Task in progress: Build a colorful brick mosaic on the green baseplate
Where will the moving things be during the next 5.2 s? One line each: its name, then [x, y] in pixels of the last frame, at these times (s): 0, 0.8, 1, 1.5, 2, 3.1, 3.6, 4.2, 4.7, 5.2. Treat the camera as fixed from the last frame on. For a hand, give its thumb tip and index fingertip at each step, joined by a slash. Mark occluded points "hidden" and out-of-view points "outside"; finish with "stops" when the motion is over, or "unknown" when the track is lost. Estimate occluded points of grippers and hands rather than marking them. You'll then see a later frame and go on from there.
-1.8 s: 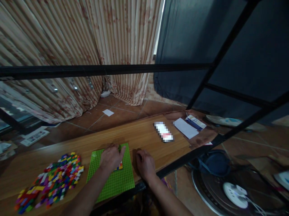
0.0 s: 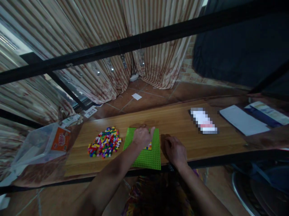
long red brick: hidden hidden hidden hidden hidden [94, 149] [95, 148] [93, 154] [124, 167] [112, 169]
small yellow brick: hidden hidden hidden hidden hidden hidden hidden hidden [127, 163] [116, 169]
left hand: [154, 127]/[148, 130] [152, 121]/[148, 126] [152, 127]/[148, 125] [153, 132]/[149, 126] [94, 155]/[95, 148] [97, 153]/[92, 144] [96, 152]/[94, 143] [102, 155]/[96, 144] [127, 174]/[124, 156] [114, 173]/[114, 164]
right hand: [166, 140]/[164, 141] [166, 141]/[165, 141] [166, 142]/[165, 141] [167, 143]/[168, 140] [168, 143]/[170, 141] [168, 143]/[170, 141] [167, 143]/[170, 141] [166, 140]/[168, 140] [126, 161]/[129, 159] [112, 167]/[118, 166]

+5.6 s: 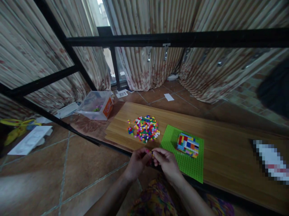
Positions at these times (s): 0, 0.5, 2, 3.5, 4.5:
long red brick: [149, 154] hidden [155, 155] [151, 144] [151, 142]
left hand: [155, 153]/[152, 159] [145, 144]/[145, 146] [157, 156]/[154, 153] [128, 137]/[128, 132] [172, 161]/[174, 161]
right hand: [152, 151]/[151, 153] [150, 129]/[147, 129] [160, 159]/[156, 157] [156, 146]/[153, 145] [178, 162]/[173, 156]

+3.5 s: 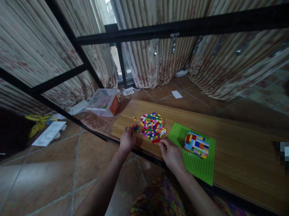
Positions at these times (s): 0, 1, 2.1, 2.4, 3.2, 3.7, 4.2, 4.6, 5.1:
small blue brick: hidden [181, 157] [202, 151] [203, 151] hidden hidden hidden hidden hidden
left hand: [133, 133]/[134, 129] [178, 159]/[180, 160] [193, 146]/[190, 135] [199, 148]/[189, 132] [191, 157]/[185, 143] [196, 141]/[194, 131] [200, 125]/[201, 123] [204, 129]/[204, 125] [203, 129]/[203, 125]
right hand: [161, 143]/[159, 143] [184, 161]/[179, 155] [207, 153]/[204, 153] [205, 152]/[204, 153] [214, 137]/[207, 133] [227, 154]/[219, 150] [223, 135]/[212, 128] [224, 137]/[212, 127] [227, 136]/[212, 126]

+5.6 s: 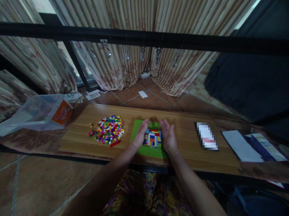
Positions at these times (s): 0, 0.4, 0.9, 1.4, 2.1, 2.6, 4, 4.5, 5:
long red brick: [115, 143] [115, 143] [115, 143] [115, 143] [114, 144] [115, 144] [119, 142] [138, 131] [145, 126]
left hand: [146, 122]/[149, 120] [149, 120]/[152, 117] [152, 122]/[155, 118] [135, 120]/[138, 119] [113, 148]/[114, 143] [114, 146]/[116, 145] [119, 145]/[121, 140] [135, 135]/[139, 133] [142, 127]/[143, 125]
right hand: [174, 125]/[163, 119] [168, 122]/[159, 117] [161, 122]/[154, 118] [153, 117]/[152, 114] [140, 127]/[141, 122] [164, 144]/[161, 141] [173, 152]/[175, 145] [161, 151]/[165, 130] [152, 141]/[151, 124]

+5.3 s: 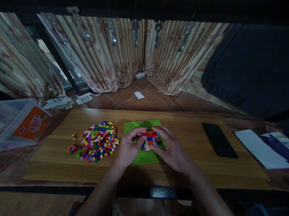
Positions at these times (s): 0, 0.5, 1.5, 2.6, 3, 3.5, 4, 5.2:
green baseplate with brick mosaic: [144, 142] [146, 143] [155, 146] [161, 157] stops
long red brick: [149, 134] [162, 135] [173, 130] [162, 136] [157, 137] stops
left hand: [146, 138]/[147, 131] [134, 135]/[137, 122] [175, 173]/[179, 152] [157, 150]/[151, 139] [153, 147]/[152, 135] [151, 142]/[154, 135] [152, 136]/[155, 136] [154, 135]/[157, 136]
right hand: [151, 146]/[151, 130] [163, 137]/[162, 139] [173, 132]/[171, 136] [159, 137]/[157, 136] [159, 138]/[156, 136] [158, 138]/[156, 137] [158, 138]/[155, 136] [159, 136]/[157, 137]

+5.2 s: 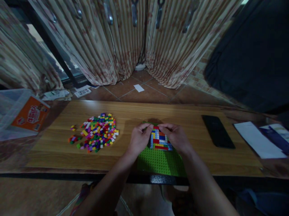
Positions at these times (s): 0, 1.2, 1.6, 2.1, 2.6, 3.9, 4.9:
left hand: [153, 126]/[156, 127] [154, 126]/[155, 128] [149, 125]/[152, 130] [142, 125]/[144, 125] [106, 133]/[101, 134] [147, 131]/[147, 130] [140, 127]/[143, 121]
right hand: [158, 126]/[156, 128] [159, 127]/[156, 127] [172, 125]/[170, 136] [157, 126]/[157, 129] [155, 127]/[156, 127] [149, 130]/[145, 129] [152, 124]/[149, 125]

